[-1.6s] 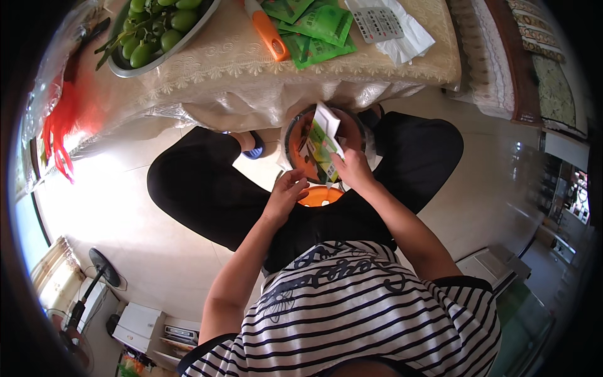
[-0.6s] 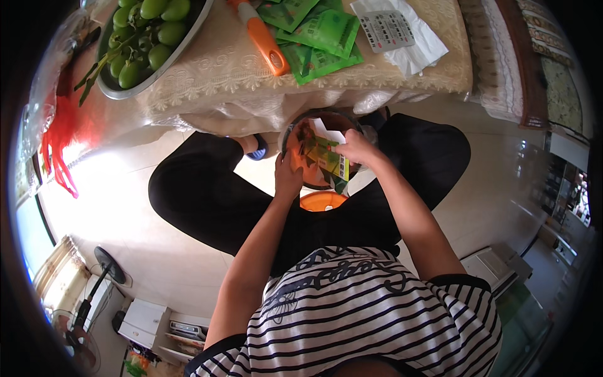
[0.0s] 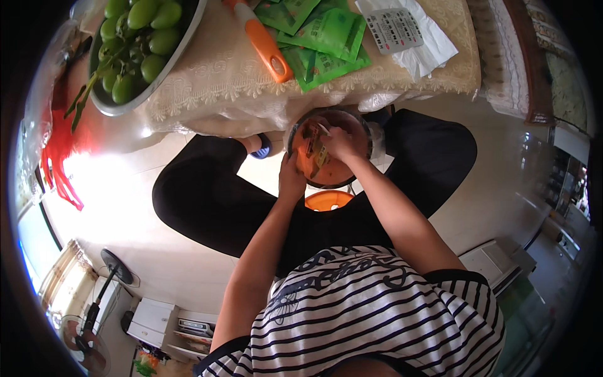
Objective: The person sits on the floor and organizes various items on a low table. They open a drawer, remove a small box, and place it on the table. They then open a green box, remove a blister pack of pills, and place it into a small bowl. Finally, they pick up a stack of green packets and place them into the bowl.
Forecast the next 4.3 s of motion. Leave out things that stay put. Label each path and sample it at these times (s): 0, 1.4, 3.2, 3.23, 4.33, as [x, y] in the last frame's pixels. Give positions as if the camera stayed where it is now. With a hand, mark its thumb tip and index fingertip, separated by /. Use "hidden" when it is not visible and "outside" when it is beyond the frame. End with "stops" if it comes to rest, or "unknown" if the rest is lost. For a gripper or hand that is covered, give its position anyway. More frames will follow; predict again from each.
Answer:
green and yellow medicine box: [319, 151] hidden [332, 145] stops
silver blister pack of pills: [394, 30] [394, 30] outside outside [359, 31]
left hand: [299, 171]/[295, 148] [299, 172]/[299, 152] [318, 161]/[307, 148] stops
right hand: [321, 135]/[325, 131] [315, 137]/[319, 138] outside outside [346, 46]/[345, 15]

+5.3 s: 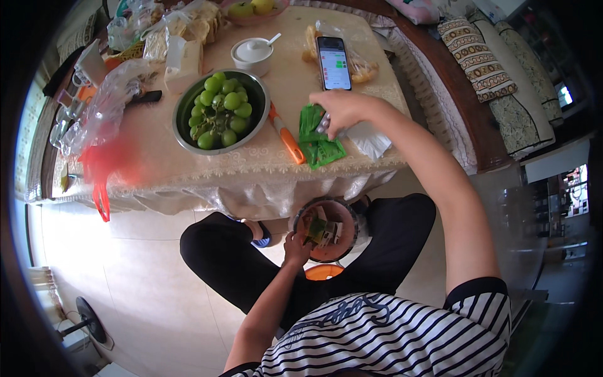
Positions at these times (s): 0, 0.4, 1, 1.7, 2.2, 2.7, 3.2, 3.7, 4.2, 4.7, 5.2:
silver blister pack of pills: [325, 123] [332, 153] [324, 155] [312, 131] [303, 134] [349, 109] [353, 114] [351, 109] [358, 106] [365, 107] [371, 101]
stack of green packets: [318, 139] [318, 152] [319, 154] [304, 119] [300, 122] [381, 98] [396, 108] [395, 104] [397, 102] stops
left hand: [311, 244]/[302, 234] [311, 244]/[301, 234] [309, 245]/[301, 234] [309, 245]/[301, 234] [307, 241]/[302, 229] [354, 127]/[358, 87] [378, 118]/[395, 97] [376, 116]/[387, 90] [343, 119]/[352, 100] [346, 105]/[342, 102] [325, 150]/[326, 143]
right hand: [336, 142]/[315, 112] [342, 168]/[314, 136] [337, 163]/[325, 144] [324, 139]/[315, 108] [316, 146]/[313, 117] [356, 120]/[362, 92] [373, 123]/[385, 106] [378, 117]/[389, 105] [380, 112]/[395, 104] [381, 112]/[396, 104] [386, 110]/[391, 104]

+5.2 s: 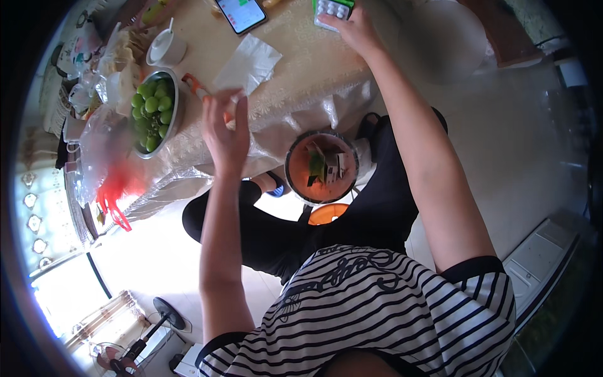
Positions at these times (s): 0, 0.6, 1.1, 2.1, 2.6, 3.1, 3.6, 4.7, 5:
silver blister pack of pills: [332, 12] [331, 26] [336, 21] [342, 13] [338, 14] [335, 15] stops
left hand: [242, 100]/[239, 93] [302, 185]/[294, 180] [300, 188]/[297, 180] [306, 164]/[301, 158] [187, 376]/outside outside outside unknown
right hand: [323, 16]/[330, 6] [325, 15]/[332, 11] [328, 13]/[344, 0] [334, 15]/[340, 9] [327, 15]/[333, 7] stops

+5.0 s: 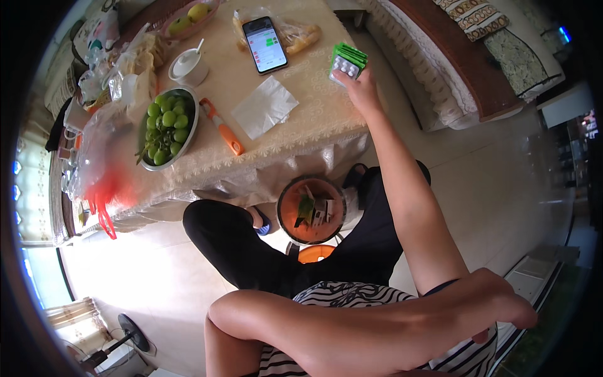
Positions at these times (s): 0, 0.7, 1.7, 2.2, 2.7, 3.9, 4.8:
silver blister pack of pills: [344, 71] [347, 111] [306, 214] hidden hidden hidden hidden
stack of green packets: [350, 57] [337, 97] [303, 200] [297, 218] [296, 236] [301, 243] [299, 236]
left hand: outside/[527, 327] [293, 205]/[288, 188] [295, 212]/[303, 197] [277, 212]/[300, 195] [279, 232]/[308, 209] [292, 236]/[318, 219] [293, 227]/[299, 201]
right hand: [334, 73]/[348, 60] [338, 113]/[341, 102] [301, 229]/[315, 180] [304, 255]/[300, 198] [319, 267]/[300, 202] [328, 281]/[298, 211] [302, 286]/[296, 196]

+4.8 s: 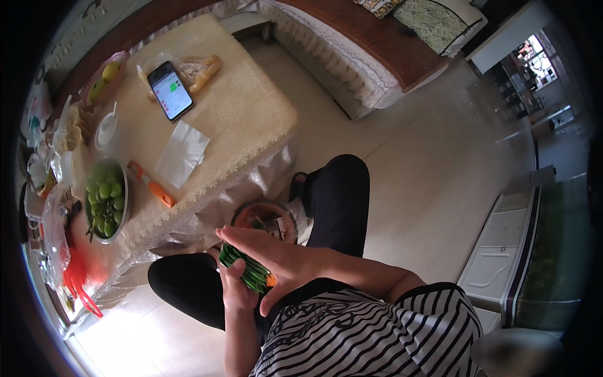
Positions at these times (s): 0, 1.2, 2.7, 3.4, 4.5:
silver blister pack of pills: hidden [227, 266] [233, 284] [240, 286] [240, 279]
stack of green packets: [245, 268] [225, 254] [228, 272] [237, 276] [236, 271]
left hand: [237, 261]/[239, 233] [240, 253]/[225, 249] [251, 283]/[233, 251] [258, 286]/[244, 259] [259, 280]/[243, 254]
right hand: [266, 312]/[226, 233] [246, 273]/[232, 247] [249, 301]/[234, 269] [258, 301]/[233, 272] [257, 297]/[236, 267]

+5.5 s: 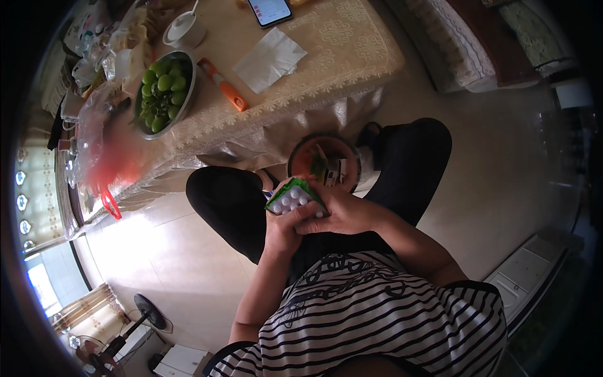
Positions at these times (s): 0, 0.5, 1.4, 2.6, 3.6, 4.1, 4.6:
silver blister pack of pills: [295, 202] [304, 210] [330, 186] [363, 194] [428, 161] [412, 132] [391, 132]
stack of green packets: [294, 191] [303, 200] [338, 176] [359, 184] [417, 160] [402, 131] [381, 138]
white paper tissue: [269, 59] [269, 59] [269, 59] [269, 59] [262, 79] [246, 86] [242, 43]
left hand: [310, 207]/[302, 178] [322, 220]/[323, 187] [348, 194]/[347, 155] [270, 52]/[247, 37] [253, 66]/[265, 74] [236, 49]/[234, 45] [240, 12]/[248, 21]
right hand: [301, 235]/[295, 195] [307, 238]/[290, 206] [332, 212]/[330, 186] [351, 217]/[343, 192] [419, 172]/[410, 151] [406, 142]/[395, 125] [388, 138]/[376, 140]

